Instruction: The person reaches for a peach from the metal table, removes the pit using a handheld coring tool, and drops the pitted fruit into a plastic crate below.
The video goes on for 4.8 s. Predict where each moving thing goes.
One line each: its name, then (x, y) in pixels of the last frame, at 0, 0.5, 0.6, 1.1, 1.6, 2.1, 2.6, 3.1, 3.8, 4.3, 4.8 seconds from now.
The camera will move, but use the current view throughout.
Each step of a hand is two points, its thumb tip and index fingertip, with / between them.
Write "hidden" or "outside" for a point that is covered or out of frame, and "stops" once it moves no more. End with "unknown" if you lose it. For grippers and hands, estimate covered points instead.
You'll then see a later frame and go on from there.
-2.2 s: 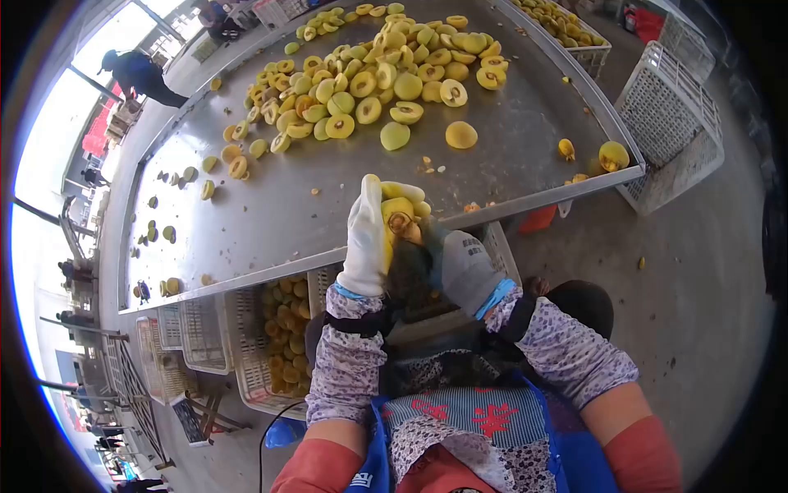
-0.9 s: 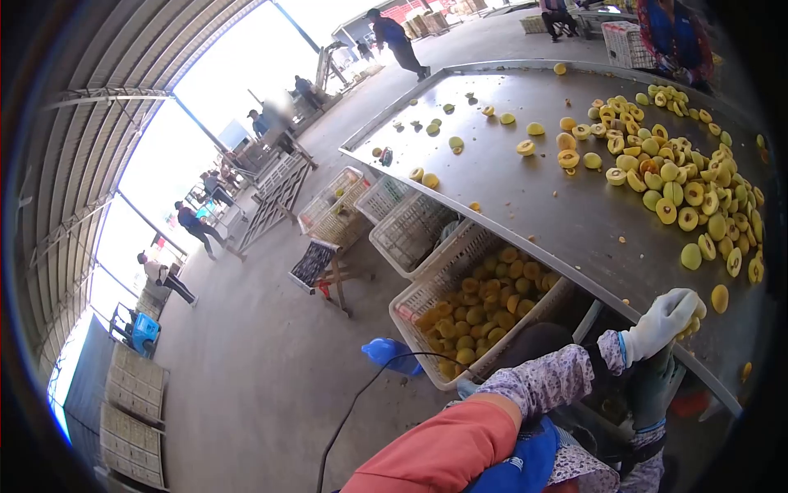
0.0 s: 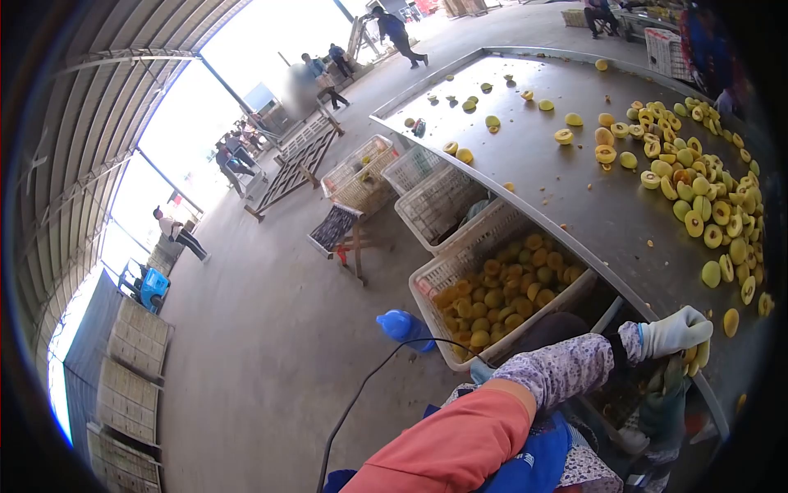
wooden-handled coring tool: hidden (645, 378) (647, 380) (679, 363) (680, 361) (700, 341) (707, 325) (725, 340) (708, 319) (731, 342) (719, 333)
yellow peach half: (696, 355) (674, 277) (637, 253) hidden hidden hidden hidden hidden hidden hidden hidden
orange-yellow peach half: hidden hidden hidden hidden hidden hidden hidden (707, 265) (690, 316) (717, 331) (706, 331)
left hand: (710, 324)/(698, 358) (673, 228)/(690, 256) (636, 207)/(654, 231) (700, 228)/(692, 191) (722, 209)/(714, 183) (634, 140)/(619, 118) (706, 231)/(706, 204) (708, 283)/(715, 255) (697, 304)/(704, 285) (715, 316)/(721, 319) (706, 318)/(716, 310)
right hand: (659, 386)/(661, 378) (635, 388)/(637, 378) (638, 382)/(643, 385) (673, 368)/(675, 373) (670, 367)/(677, 359) (690, 342)/(689, 334) (698, 324)/(696, 324) (718, 334)/(712, 340) (691, 331)/(711, 302) (704, 343)/(731, 326) (696, 335)/(723, 312)

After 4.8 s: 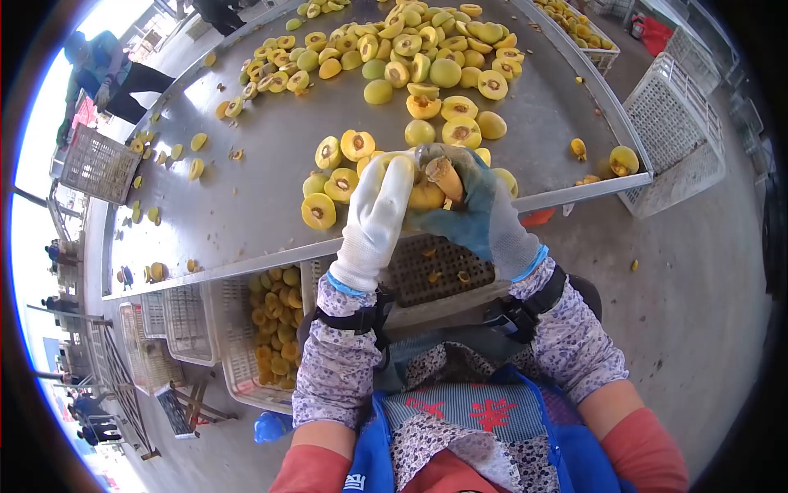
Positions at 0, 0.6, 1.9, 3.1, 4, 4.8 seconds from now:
wooden-handled coring tool: (443, 176) (479, 174) (489, 158) (460, 165) (415, 187) (405, 212)
orange-yellow peach half: (424, 195) (442, 186) (453, 182) hidden hidden hidden
yellow-green peach half: hidden hidden (371, 210) (430, 175) (392, 178) (396, 193)
left hand: (407, 187)/(413, 163) (435, 186)/(428, 160) (439, 172)/(439, 163) (411, 169)/(423, 154) (409, 170)/(396, 149) (364, 160)/(400, 157)
right hand: (412, 216)/(426, 154) (428, 212)/(442, 159) (452, 180)/(448, 157) (418, 195)/(431, 153) (415, 209)/(423, 192) (391, 236)/(396, 222)

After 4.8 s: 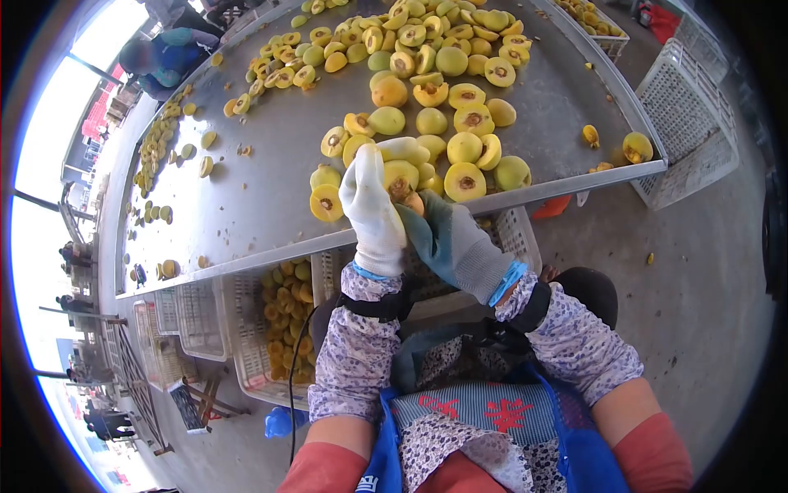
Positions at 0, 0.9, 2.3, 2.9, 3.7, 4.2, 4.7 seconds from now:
wooden-handled coring tool: (411, 201) (429, 262) (425, 197) (428, 215) (428, 221) (425, 219) (433, 230)
yellow-green peach half: (399, 180) (320, 189) hidden hidden hidden hidden hidden
yellow peach half: (326, 203) hidden (412, 184) (422, 197) (430, 198) (425, 204) (435, 215)
left hand: (365, 148)/(403, 144) (294, 158)/(325, 146) (428, 186)/(401, 146) (426, 184)/(417, 158) (422, 152)/(443, 175) (394, 158)/(429, 166) (418, 165)/(453, 196)
right hand: (397, 226)/(402, 212) (424, 270)/(434, 284) (431, 228)/(407, 202) (420, 234)/(432, 215) (414, 237)/(412, 232) (424, 237)/(418, 234) (424, 240)/(432, 278)

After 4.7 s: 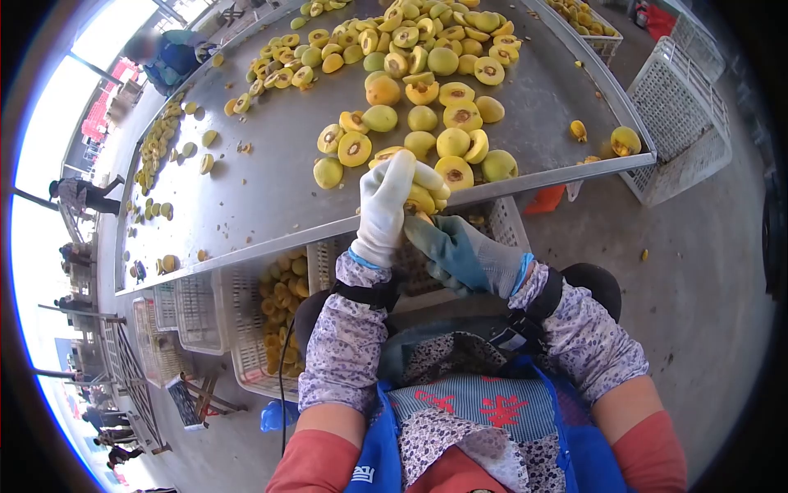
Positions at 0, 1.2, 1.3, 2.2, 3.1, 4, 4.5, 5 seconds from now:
wooden-handled coring tool: (420, 217) (430, 232) (427, 234) (419, 220) (422, 201) (420, 211) (410, 234) (436, 243)
yellow peach half: (419, 200) (230, 226) hidden hidden hidden hidden hidden hidden
yellow-green peach half: (327, 173) (327, 173) (327, 173) (367, 182) (411, 177) (419, 193) (390, 203) (254, 216)
left hand: (404, 155)/(438, 184) (200, 202)/(218, 197) (215, 216)/(221, 220) (377, 181)/(370, 153) (399, 166)/(409, 145) (401, 152)/(430, 172) (358, 154)/(396, 169) (231, 185)/(249, 187)
right hand: (410, 226)/(420, 263) (426, 245)/(438, 233) (425, 246)/(438, 234) (405, 232)/(408, 246) (411, 217)/(404, 211) (411, 209)/(421, 251) (406, 265)/(403, 242) (440, 256)/(451, 247)

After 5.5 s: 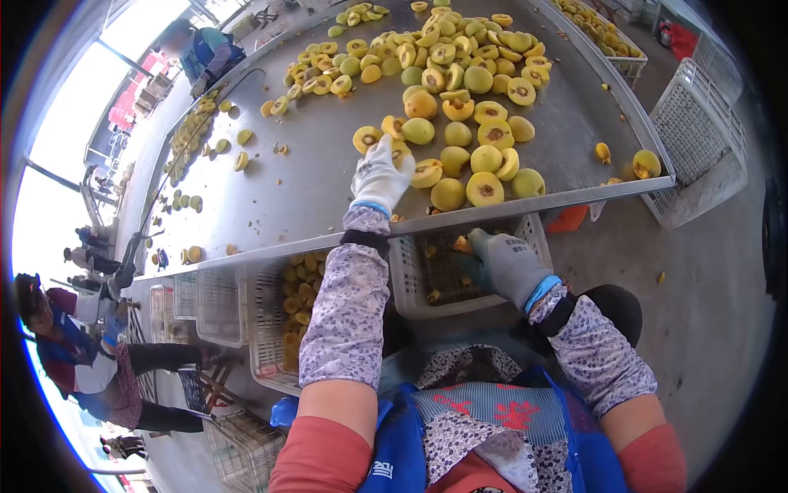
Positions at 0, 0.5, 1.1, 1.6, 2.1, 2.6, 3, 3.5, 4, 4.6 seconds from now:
wooden-handled coring tool: (465, 245) (462, 227) (408, 263) (437, 220) hidden hidden hidden (471, 255) (480, 245) (495, 175)
yellow peach half: (399, 154) (368, 150) (345, 271) (423, 216) (416, 207) (419, 214) (419, 236) hidden hidden hidden
yellow peach half: (426, 174) (426, 174) (426, 174) (426, 174) (426, 174) (426, 174) (426, 174) (426, 174) (435, 178) (455, 186)
left hand: (410, 158)/(387, 143) (389, 164)/(371, 145) (348, 241)/(354, 224) (424, 200)/(426, 178) (405, 179)/(421, 180) (413, 185)/(431, 191) (412, 191)/(438, 206) (280, 223)/(281, 223) (450, 184)/(427, 158) (469, 214)/(441, 135)
right hand: (472, 262)/(474, 246) (454, 233)/(469, 229) (401, 283)/(408, 268) (433, 238)/(437, 225) (435, 233)/(427, 231) (444, 230)/(445, 261) (464, 258)/(452, 244) (471, 269)/(482, 255) (484, 259)/(492, 245) (482, 179)/(473, 200)

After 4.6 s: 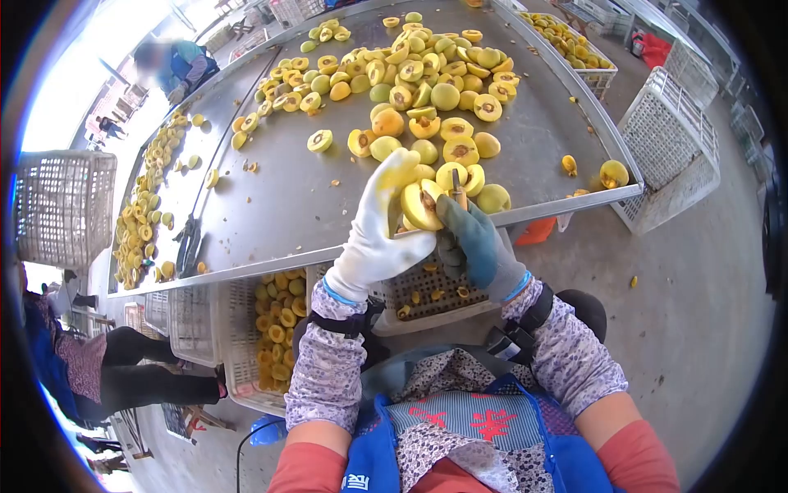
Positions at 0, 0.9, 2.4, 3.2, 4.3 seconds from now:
wooden-handled coring tool: (459, 194) (426, 214) hidden (452, 236) (425, 221)
yellow peach half: (420, 206) (410, 206) (427, 230) hidden hidden
left hand: (433, 233)/(405, 156) (422, 201)/(419, 191) (423, 199)/(439, 201) (378, 203)/(358, 182) (430, 202)/(423, 182)
right hand: (446, 198)/(438, 218) (422, 235)/(413, 222) (420, 249)/(425, 295) (437, 246)/(434, 261) (419, 236)/(429, 226)

